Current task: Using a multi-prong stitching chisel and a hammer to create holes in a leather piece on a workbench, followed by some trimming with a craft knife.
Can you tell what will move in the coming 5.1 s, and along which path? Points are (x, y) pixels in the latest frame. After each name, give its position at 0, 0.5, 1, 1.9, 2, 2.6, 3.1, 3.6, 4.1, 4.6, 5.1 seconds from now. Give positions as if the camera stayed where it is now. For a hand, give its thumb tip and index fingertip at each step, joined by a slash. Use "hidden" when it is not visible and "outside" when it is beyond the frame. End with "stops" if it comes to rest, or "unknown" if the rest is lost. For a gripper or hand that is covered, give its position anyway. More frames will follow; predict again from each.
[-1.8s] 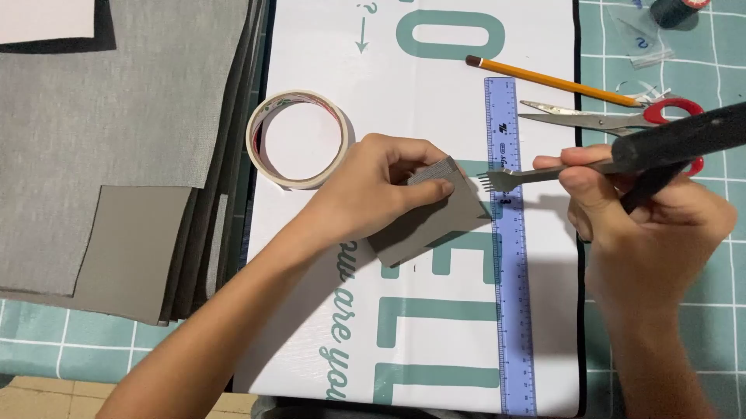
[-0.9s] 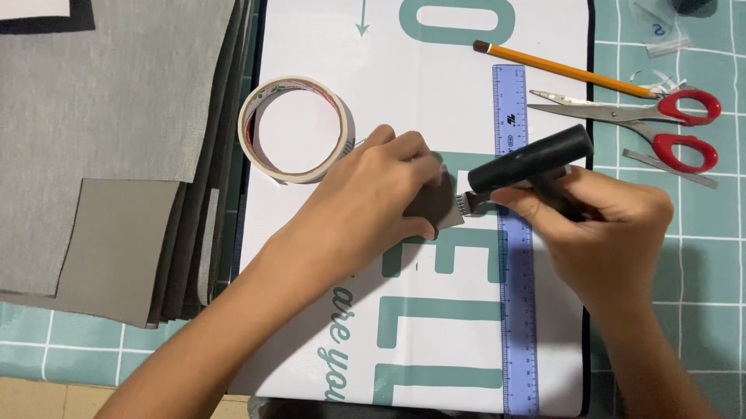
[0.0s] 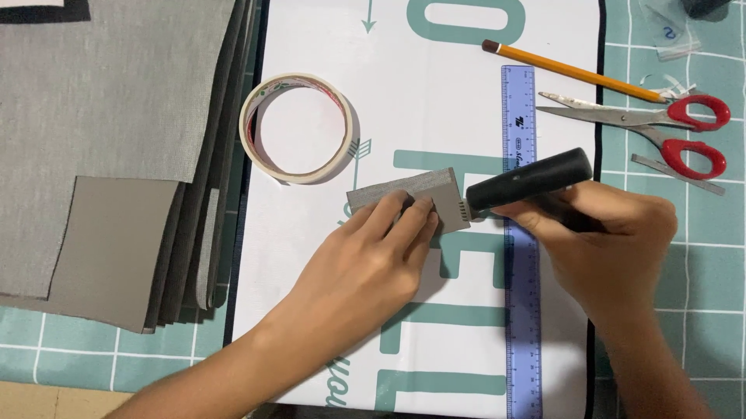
small grey leather piece: (410, 204) (410, 203) (408, 202) (408, 202) (409, 203) (409, 202) (410, 202) (409, 202) (408, 202) (425, 188) (424, 189)
metal multi-prong stitching chisel: (483, 209) (480, 208) (493, 202) (494, 202) (494, 202) (476, 211) (482, 214) (481, 213) (482, 211) (500, 202) (487, 204)
small black hammer: (536, 190) (536, 187) (538, 179) (539, 177) (539, 177) (529, 189) (521, 194) (517, 191) (513, 191) (469, 205) (459, 211)
left hand: (409, 232)/(426, 210) (413, 231)/(424, 213) (412, 233)/(426, 213) (410, 232)/(423, 214) (408, 233)/(424, 213) (414, 233)/(425, 216) (410, 232)/(426, 215) (410, 233)/(426, 213) (406, 232)/(427, 212) (421, 237)/(415, 234) (427, 242)/(425, 207)
right hand: (503, 199)/(518, 198) (501, 197)/(516, 192) (504, 193)/(534, 216) (505, 194)/(524, 194) (505, 193)/(524, 200) (498, 200)/(519, 210) (497, 202)/(551, 237) (491, 200)/(530, 218) (491, 199)/(525, 214) (469, 209)/(492, 194) (477, 194)/(479, 199)

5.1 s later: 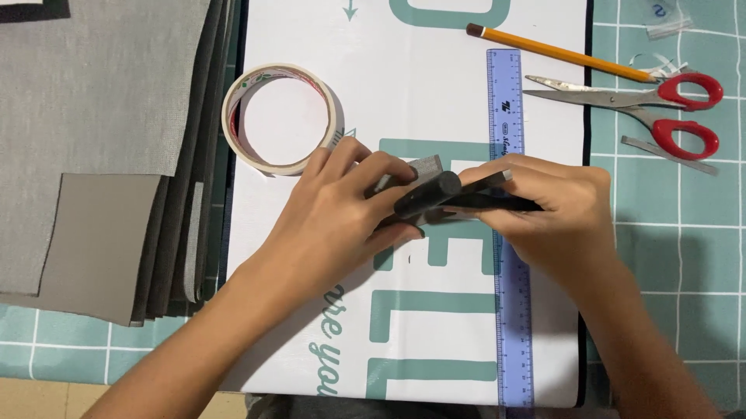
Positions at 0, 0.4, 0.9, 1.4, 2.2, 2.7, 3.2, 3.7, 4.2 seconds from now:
small grey leather piece: (408, 177) (407, 176) (418, 193) (418, 193) (418, 193) (418, 193) (427, 206) stops
metal multi-prong stitching chisel: (471, 190) (465, 190) (455, 187) (473, 180) (463, 181) (460, 185) (482, 178) stops
small black hammer: (443, 198) (437, 199) (433, 198) (514, 220) (580, 72) (490, 146) (457, 180) (450, 180) (450, 188)
left hand: (414, 230)/(410, 195) (400, 216)/(412, 194) (438, 173)/(444, 120) (492, 188)/(501, 168) (469, 198)/(469, 177) (471, 202)/(485, 166) (414, 188)/(427, 187) (416, 197)/(432, 193) (416, 185)/(394, 192)
right hand: (461, 180)/(462, 185) (453, 185)/(456, 193) (450, 193)/(460, 197) (508, 209)/(517, 172) (582, 142)/(553, 138) (461, 201)/(470, 170) (455, 199)/(464, 191) (451, 200)/(465, 176) (452, 196)/(467, 180)

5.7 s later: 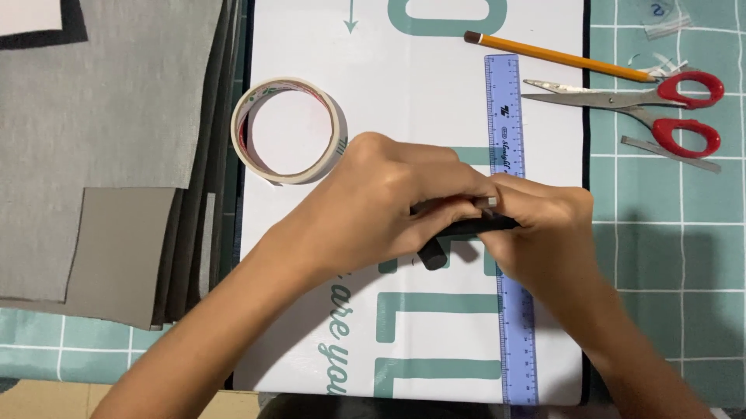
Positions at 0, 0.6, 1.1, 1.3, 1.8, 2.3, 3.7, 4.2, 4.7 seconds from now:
small grey leather piece: hidden (400, 198) (421, 193) (426, 195) (424, 192) (411, 193) (400, 218) (395, 199) (406, 211)
metal multi-prong stitching chisel: (476, 204) (480, 192) (507, 186) (515, 182) (537, 176) (588, 160) (550, 202) (509, 207) (513, 189)
small black hammer: (443, 233) (458, 216) (469, 189) (484, 182) (537, 158) (617, 125) (662, 177) (570, 186) (499, 190)
left hand: (481, 204)/(488, 201) (433, 133)/(457, 102) (412, 206)/(426, 207) (399, 205)/(429, 206) (402, 207)/(423, 205) (416, 217)/(415, 158) (432, 204)/(433, 219) (410, 198)/(421, 196) (393, 234)/(417, 185)
right hand: (469, 195)/(477, 220) (485, 208)/(456, 186) (457, 215)/(474, 190) (473, 213)/(483, 183) (503, 196)/(516, 170) (539, 166)/(550, 142) (551, 196)/(562, 179) (512, 219)/(544, 208) (471, 207)/(492, 183)

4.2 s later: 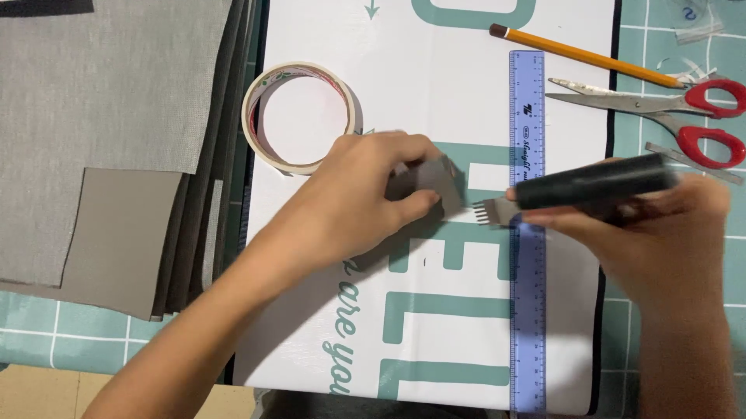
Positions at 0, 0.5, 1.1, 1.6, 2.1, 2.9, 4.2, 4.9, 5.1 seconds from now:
small grey leather piece: (414, 196) (423, 209) (408, 206) stops
metal multi-prong stitching chisel: (530, 209) (536, 191) (544, 197) (541, 195) (540, 194) (537, 194) (522, 199) (539, 190) (542, 191)
small black hammer: (597, 191) (521, 191) (506, 204) (503, 204) (503, 204) (506, 205) (487, 216) (509, 193) (512, 195)
left hand: (430, 195)/(442, 194) (407, 232)/(436, 182) (423, 252)/(426, 217) (419, 254)/(429, 219) (418, 250)/(429, 217) (406, 246)/(429, 217) (411, 247)/(428, 220) (407, 240)/(427, 215) (408, 240)/(428, 215)
right hand: (532, 222)/(567, 213) (490, 208)/(514, 184) (494, 221)/(513, 202) (497, 201)/(497, 193) (500, 201)/(495, 191) (504, 195)/(495, 183) (520, 196)/(485, 190) (492, 207)/(515, 191) (495, 205)/(516, 188)

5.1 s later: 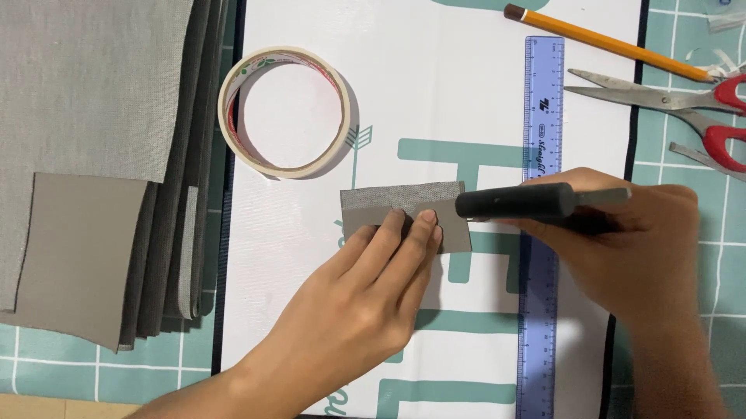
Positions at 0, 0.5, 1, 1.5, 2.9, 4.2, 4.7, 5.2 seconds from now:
small grey leather piece: (406, 218) (406, 218) (406, 218) (406, 218) hidden (452, 253) stops
metal multi-prong stitching chisel: (559, 201) (559, 202) (556, 204) (549, 205) (521, 218) (496, 221) (483, 225) (505, 217)
small black hammer: (525, 205) (524, 207) (513, 212) (504, 214) (536, 238) outside (583, 198) outside
left hand: (409, 257)/(432, 230) (408, 259)/(431, 228) (409, 262)/(432, 228) (413, 261)/(433, 231) (534, 258)/(545, 226) (500, 233)/(497, 225) (492, 233)/(485, 229) (500, 225)/(497, 229)
right hand: (506, 215)/(529, 197) (505, 213)/(528, 197) (511, 206)/(518, 194) (517, 199)/(506, 196) (474, 216)/(479, 219) outside/(683, 68) (616, 231)/(613, 232) outside

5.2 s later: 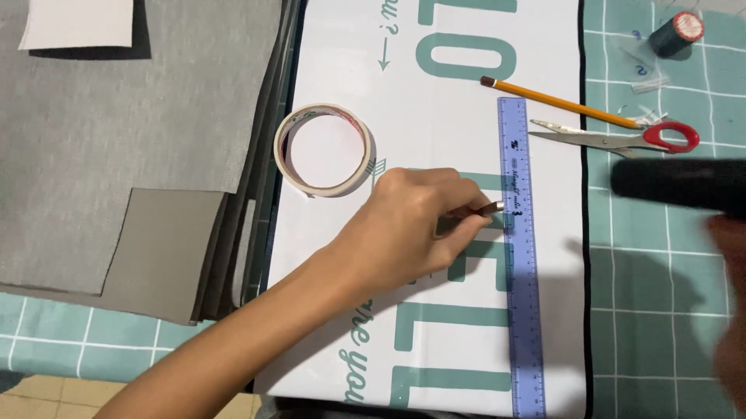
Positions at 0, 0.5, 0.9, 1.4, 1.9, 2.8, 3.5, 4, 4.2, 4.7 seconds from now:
small grey leather piece: (446, 227) (446, 227) (446, 227) (446, 227) (446, 227) (435, 236) (433, 233) (411, 231) stops
metal multi-prong stitching chisel: (483, 211) (482, 214) (485, 215) (490, 213) (482, 214) (488, 220) (568, 197) (508, 236) (502, 239) (498, 238)
small black hammer: (690, 186) (611, 200) (584, 210) (636, 200) (596, 207) (533, 204) (657, 157) (572, 222) (564, 228) (560, 227)
left hand: (480, 217)/(478, 219) (481, 219)/(480, 221) (483, 220)/(482, 223) (485, 219)/(485, 219) (475, 221)/(473, 223) (409, 240)/(411, 234) (404, 241)/(404, 244) (384, 288)/(433, 248) (401, 276)/(406, 283) (383, 299)/(431, 257)
right hand: (708, 242)/(709, 219) (622, 251)/(643, 240) (614, 253)/(621, 241) (646, 225)/(674, 253) (613, 260)/(614, 240) (493, 226)/(516, 216) (588, 183)/(582, 189) (544, 241)/(540, 214) (538, 241)/(533, 221) (536, 237)/(531, 219)

